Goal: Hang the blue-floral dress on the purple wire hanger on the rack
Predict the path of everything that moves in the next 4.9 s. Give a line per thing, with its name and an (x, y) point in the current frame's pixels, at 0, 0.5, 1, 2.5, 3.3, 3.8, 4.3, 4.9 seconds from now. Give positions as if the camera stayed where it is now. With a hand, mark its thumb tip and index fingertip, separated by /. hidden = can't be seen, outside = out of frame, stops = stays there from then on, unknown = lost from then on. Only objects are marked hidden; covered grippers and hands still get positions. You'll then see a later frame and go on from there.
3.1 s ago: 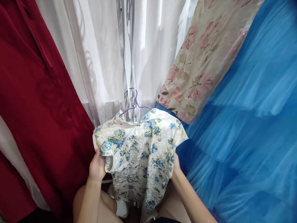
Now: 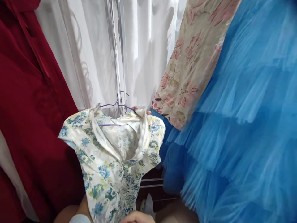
blue-floral white dress: hidden (118, 168) (116, 162) (115, 165) (117, 167) (111, 156) (127, 181) outside

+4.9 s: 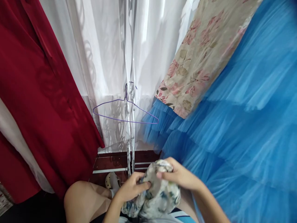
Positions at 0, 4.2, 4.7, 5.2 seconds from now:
blue-floral white dress: (155, 192) (114, 131) (130, 136) (133, 139)
purple wire hanger: (126, 110) (134, 95) (139, 95) (132, 97)
right hand: (157, 176)/(163, 180) (155, 137)/(169, 126) (167, 124)/(172, 117) (170, 116)/(169, 113)

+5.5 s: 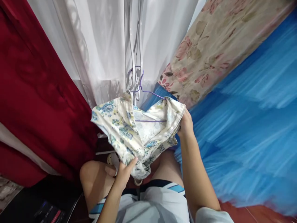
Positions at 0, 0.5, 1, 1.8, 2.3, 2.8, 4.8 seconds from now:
blue-floral white dress: (137, 136) (137, 142) (145, 143) (142, 148) (144, 149) (145, 152) (132, 144)
purple wire hanger: (142, 97) (161, 118) stops
left hand: (133, 159)/(129, 149) (137, 174)/(133, 165) (144, 163)/(142, 156) (142, 152)/(142, 146) (146, 112)/(149, 113) (127, 92)/(127, 95) unknown
right hand: (178, 109)/(174, 107) (146, 165)/(146, 167) (149, 162)/(150, 169) (147, 109)/(147, 114) (150, 114)/(149, 121) (147, 121)/(146, 127) (158, 116)/(158, 107)

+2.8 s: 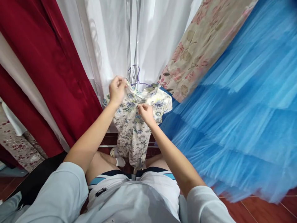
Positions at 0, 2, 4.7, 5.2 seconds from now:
blue-floral white dress: (136, 127) (128, 125) hidden hidden
right hand: (139, 104)/(139, 110) (150, 103)/(151, 98) (147, 157)/(147, 122) (149, 152)/(144, 145)

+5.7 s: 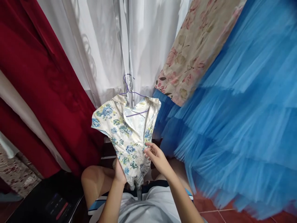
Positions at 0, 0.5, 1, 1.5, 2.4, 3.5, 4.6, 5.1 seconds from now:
blue-floral white dress: (128, 136) (128, 132) (129, 134) (128, 137) (128, 131) (148, 151) (128, 126) (129, 127)
left hand: (122, 151)/(131, 148) (130, 155)/(122, 148) (136, 158)/(137, 159) (125, 113)/(126, 105) (101, 120)/(102, 123) (138, 163)/(134, 166) (98, 104)/(100, 106) (104, 97)/(107, 94)
right hand: (145, 149)/(145, 147) (139, 151)/(139, 158) (133, 108)/(133, 113) (129, 105)/(129, 111) (131, 137)/(133, 144) (159, 129)/(167, 133) (143, 102)/(141, 103) (145, 101)/(144, 103)

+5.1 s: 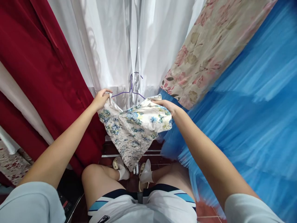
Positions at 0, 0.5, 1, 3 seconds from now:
blue-floral white dress: (134, 129) (137, 134) (135, 136) (144, 141)
purple wire hanger: (131, 95) (131, 95) (131, 95) (151, 92)
left hand: (109, 96)/(112, 93) (107, 101)/(108, 107) (115, 107)/(116, 110) (108, 98)/(105, 89)
right hand: (152, 103)/(150, 104) (167, 115)/(161, 115) (155, 129)/(160, 121) (179, 100)/(168, 102)

